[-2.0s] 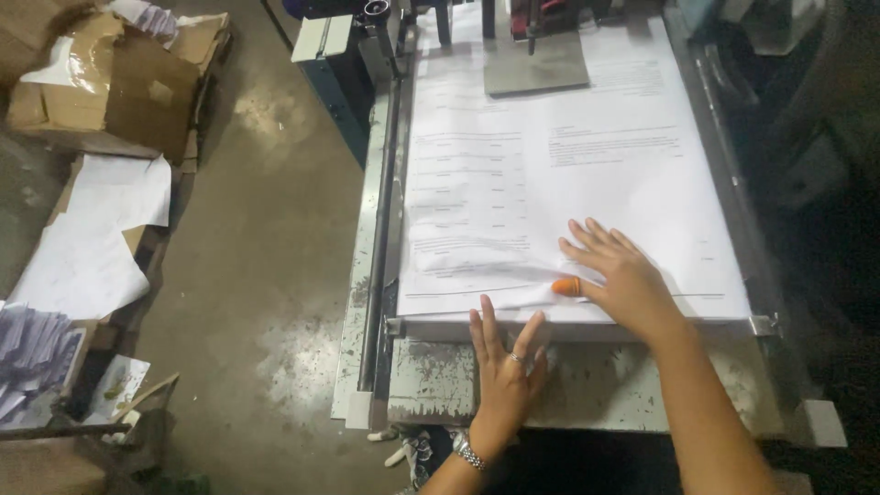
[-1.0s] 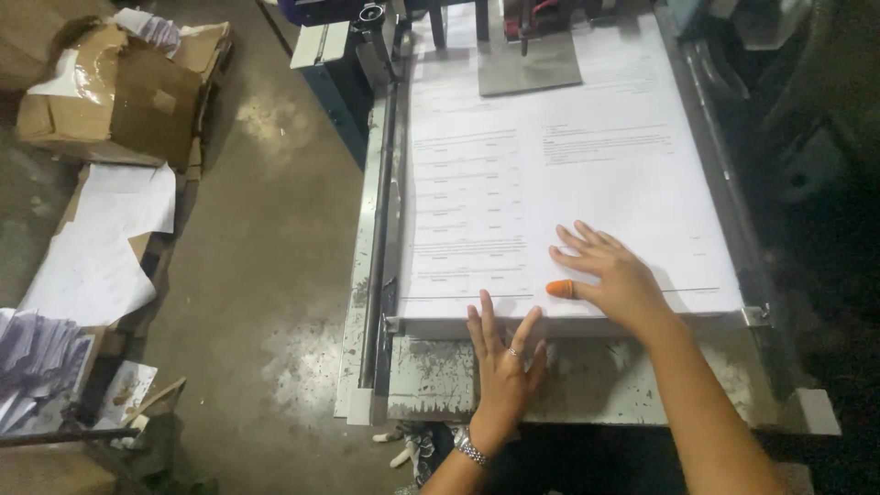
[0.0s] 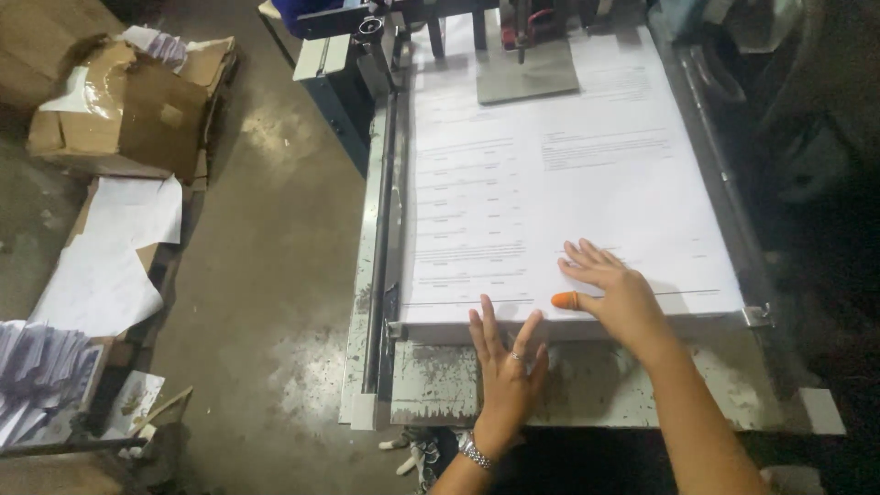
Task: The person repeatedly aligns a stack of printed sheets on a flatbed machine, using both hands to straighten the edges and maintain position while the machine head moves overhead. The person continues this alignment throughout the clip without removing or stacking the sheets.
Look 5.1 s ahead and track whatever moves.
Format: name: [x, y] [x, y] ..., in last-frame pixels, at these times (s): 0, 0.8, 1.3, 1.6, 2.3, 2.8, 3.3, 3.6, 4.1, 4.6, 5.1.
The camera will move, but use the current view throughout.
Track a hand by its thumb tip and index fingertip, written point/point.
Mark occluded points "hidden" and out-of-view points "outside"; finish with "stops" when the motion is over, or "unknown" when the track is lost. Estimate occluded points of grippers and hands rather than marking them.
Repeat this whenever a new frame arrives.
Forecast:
right hand: [556, 305]/[557, 261] [552, 285]/[554, 267] [551, 280]/[551, 262] [549, 301]/[555, 264] [565, 285]/[558, 264] [560, 282]/[557, 267] [550, 296]/[555, 273] [553, 300]/[558, 262] [553, 287]/[558, 260] [565, 280]/[558, 264] [566, 281]/[559, 257]

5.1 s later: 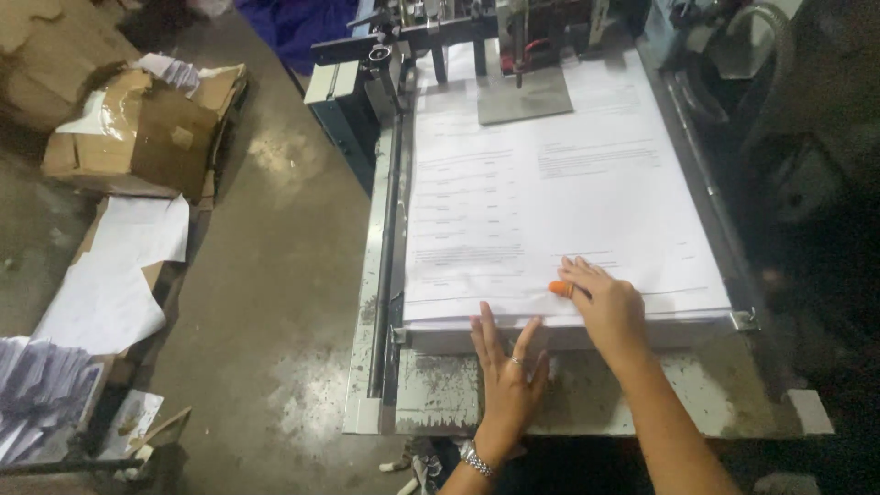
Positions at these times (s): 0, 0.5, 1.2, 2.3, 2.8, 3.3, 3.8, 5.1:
right hand: [566, 289]/[558, 266] [566, 292]/[561, 274] [558, 295]/[561, 271] [561, 295]/[558, 272] [563, 294]/[556, 275] [555, 293]/[554, 274] [562, 293]/[555, 279] [553, 307]/[557, 281]

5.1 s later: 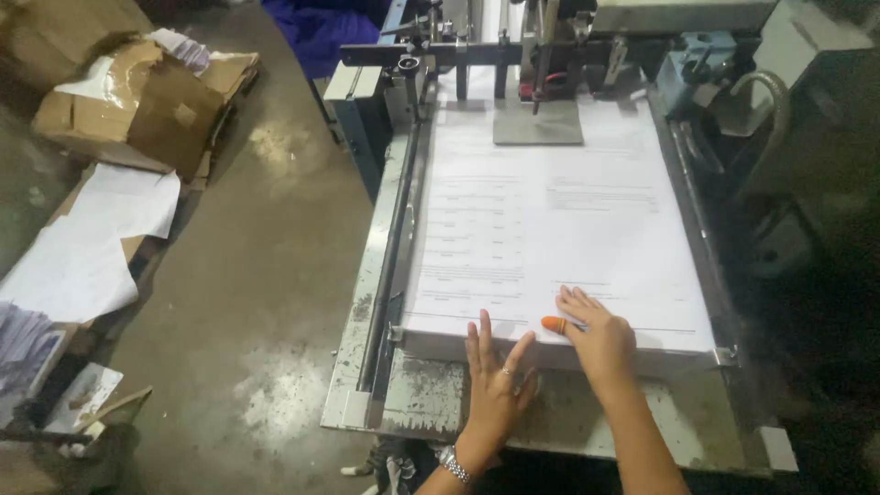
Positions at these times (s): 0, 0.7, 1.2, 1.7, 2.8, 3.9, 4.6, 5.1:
right hand: [546, 324]/[552, 300] [549, 313]/[552, 291] [552, 309]/[550, 295] [553, 310]/[550, 293] [554, 309]/[543, 295] [555, 308]/[548, 294] [536, 323]/[549, 285] [546, 323]/[553, 288]

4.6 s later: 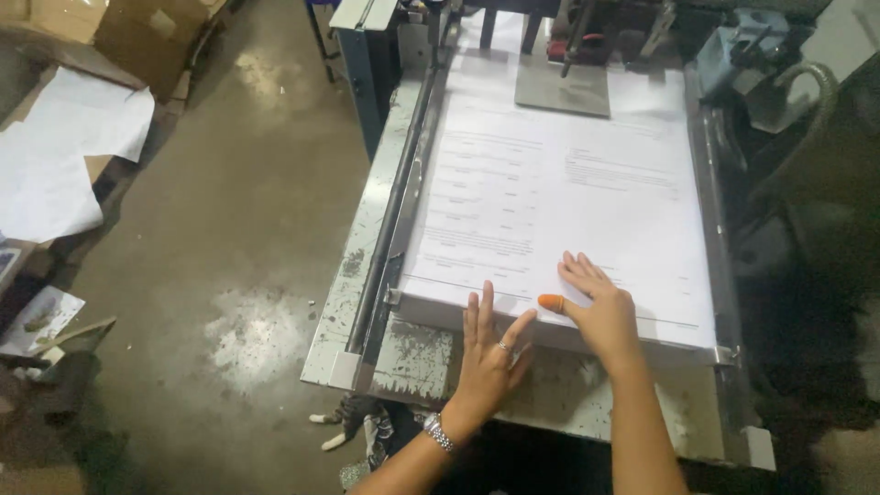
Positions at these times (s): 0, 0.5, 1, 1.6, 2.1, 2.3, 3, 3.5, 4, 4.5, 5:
right hand: [539, 302]/[556, 264] [550, 302]/[560, 267] [552, 295]/[563, 265] [557, 293]/[565, 265] [567, 283]/[566, 262] [549, 301]/[566, 264] [566, 282]/[563, 265] [565, 285]/[563, 266] [564, 287]/[563, 267] [550, 302]/[561, 269] [549, 305]/[560, 268]

